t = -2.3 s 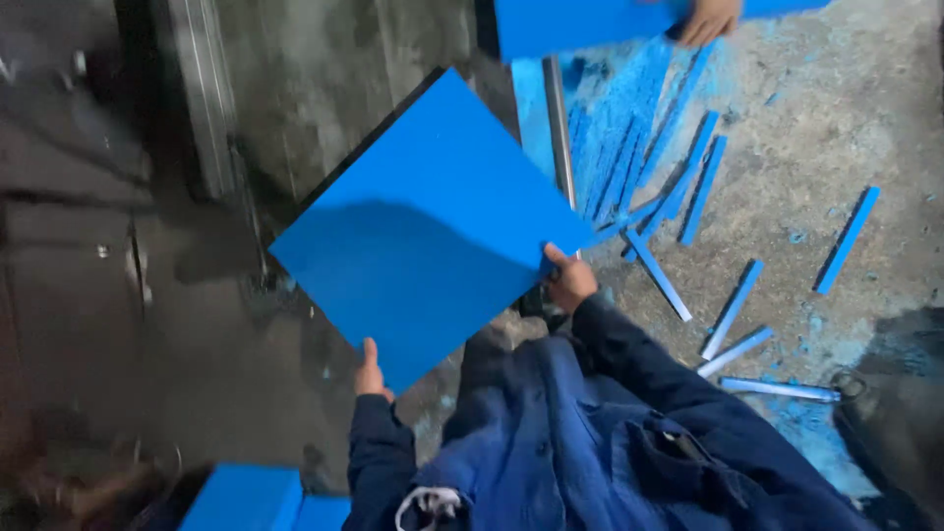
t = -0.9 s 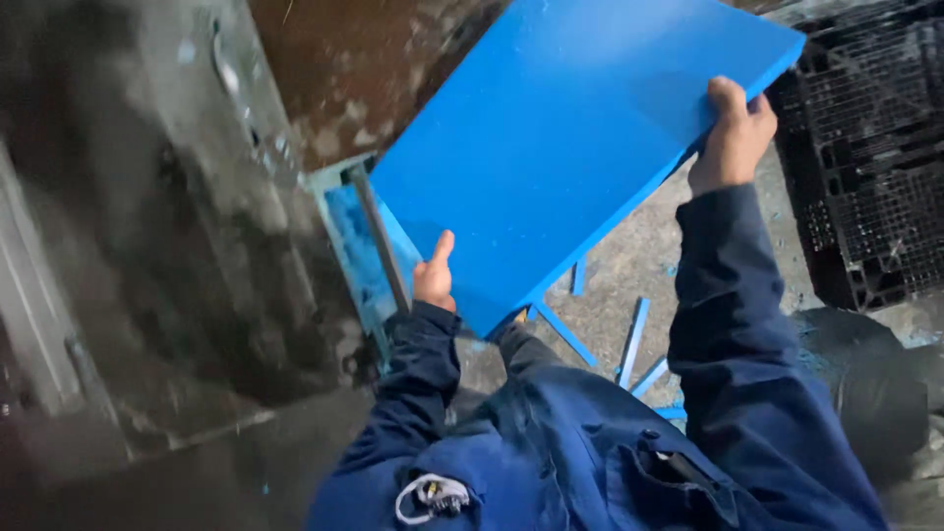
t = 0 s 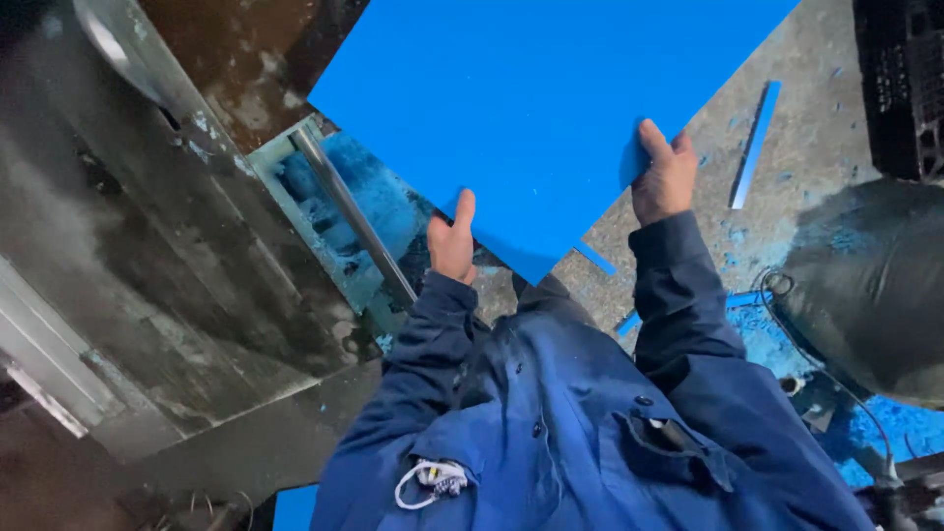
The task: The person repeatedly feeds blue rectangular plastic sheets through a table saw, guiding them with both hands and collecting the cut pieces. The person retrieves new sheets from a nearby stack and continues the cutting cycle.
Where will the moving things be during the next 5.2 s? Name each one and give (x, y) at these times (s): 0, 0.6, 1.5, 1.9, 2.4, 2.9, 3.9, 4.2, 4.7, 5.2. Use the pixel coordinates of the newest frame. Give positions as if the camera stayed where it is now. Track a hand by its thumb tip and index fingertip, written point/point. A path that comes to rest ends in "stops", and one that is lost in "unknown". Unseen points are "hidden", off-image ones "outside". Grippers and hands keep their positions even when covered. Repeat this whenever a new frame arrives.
blue plastic sheet: (553, 81) (569, 74) outside (151, 283) stops
metal sliding saw table: (140, 251) (140, 251) (140, 251) (140, 251) (140, 251) (182, 258) (167, 259) (158, 278) (166, 292) (164, 291)
left hand: (466, 204)/(464, 189) (482, 232)/(475, 191) (442, 112)/(446, 105) (492, 139)/(491, 105) (251, 504)/(255, 480) outside/(281, 515) (51, 394)/(6, 399) (39, 398)/outside (29, 402)/outside (27, 400)/outside
right hand: (647, 133)/(652, 115) (647, 141)/(654, 117) (568, 178)/(595, 130) (544, 276)/(567, 244) (350, 410)/(347, 379) (291, 410)/(281, 374) (274, 402)/(280, 373) (264, 406)/(271, 376) (258, 402)/(270, 375) (264, 398)/(273, 361)

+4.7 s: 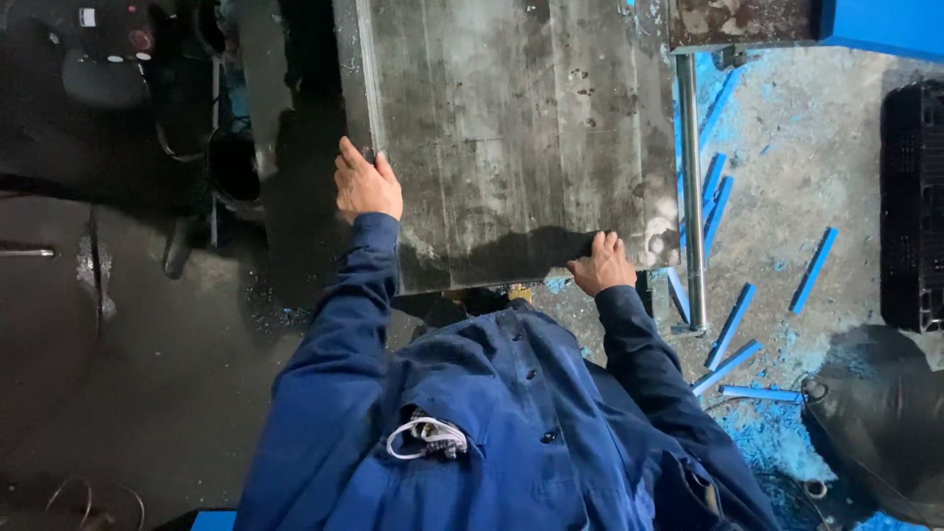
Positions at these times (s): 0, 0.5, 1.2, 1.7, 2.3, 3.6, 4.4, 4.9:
blue plastic sheet: outside outside outside outside outside (520, 99) (526, 189) (518, 190)
metal sliding saw table: (516, 133) (516, 130) (515, 134) (514, 136) (516, 139) (518, 205) (511, 22) (511, 22)
left hand: (381, 155)/(339, 137) (382, 151)/(340, 134) (383, 152)/(342, 136) (380, 141)/(351, 139) (381, 133)/(350, 133) (387, 131)/(353, 132) (409, 267)/(391, 259) (422, 263)/(398, 247)
right hand: (570, 265)/(597, 241) (569, 265)/(603, 230) (567, 265)/(604, 230) (566, 259)/(598, 227) outside (496, 112)/(519, 75) (600, 283)/(641, 266) (681, 120)/(694, 117)

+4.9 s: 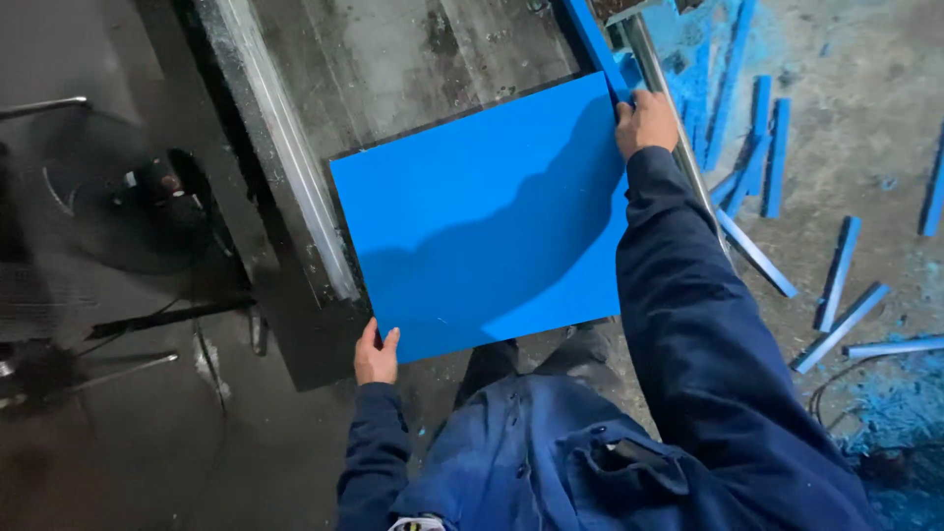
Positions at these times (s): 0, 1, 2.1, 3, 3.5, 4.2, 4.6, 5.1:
blue plastic sheet: (484, 221) (518, 237) outside outside outside hidden hidden hidden
blue plastic offcut strip: (597, 47) (755, 396) stops
left hand: (393, 329)/(372, 317) (427, 342)/(433, 363) (830, 9)/(790, 46) (862, 93)/(841, 97) (677, 366)/(672, 354) outside outside outside
right hand: (620, 105)/(635, 96) (682, 263)/(676, 256) (885, 32)/(862, 42) (826, 320)/(826, 323) (593, 496)/(596, 510) outside outside outside

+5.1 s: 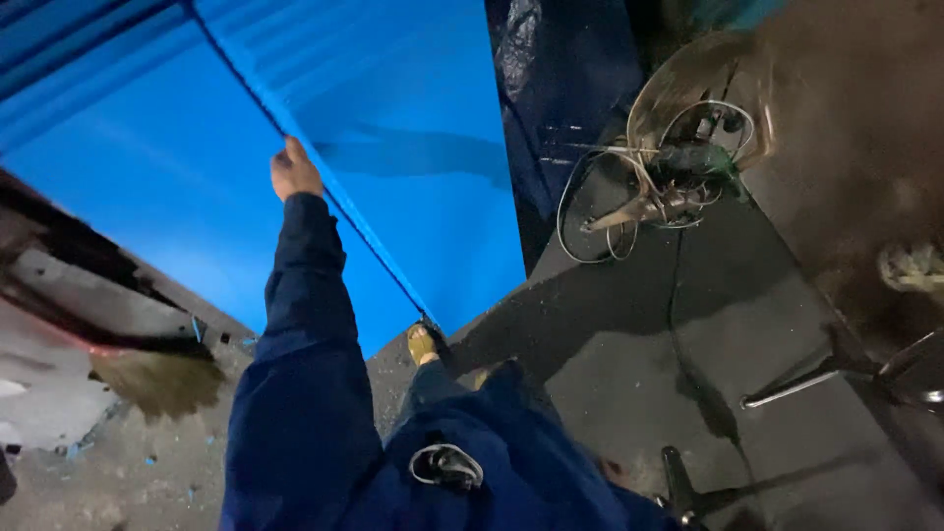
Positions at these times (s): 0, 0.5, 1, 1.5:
blue plastic sheet: (413, 192) (421, 180) (427, 165) (488, 193)
left hand: (292, 135)/(295, 151) (283, 109)/(264, 125) (287, 96)/(273, 93) (354, 195)/(358, 196)
right hand: (599, 458)/(608, 468) (555, 110)/(552, 113) outside (572, 66)/(578, 74)

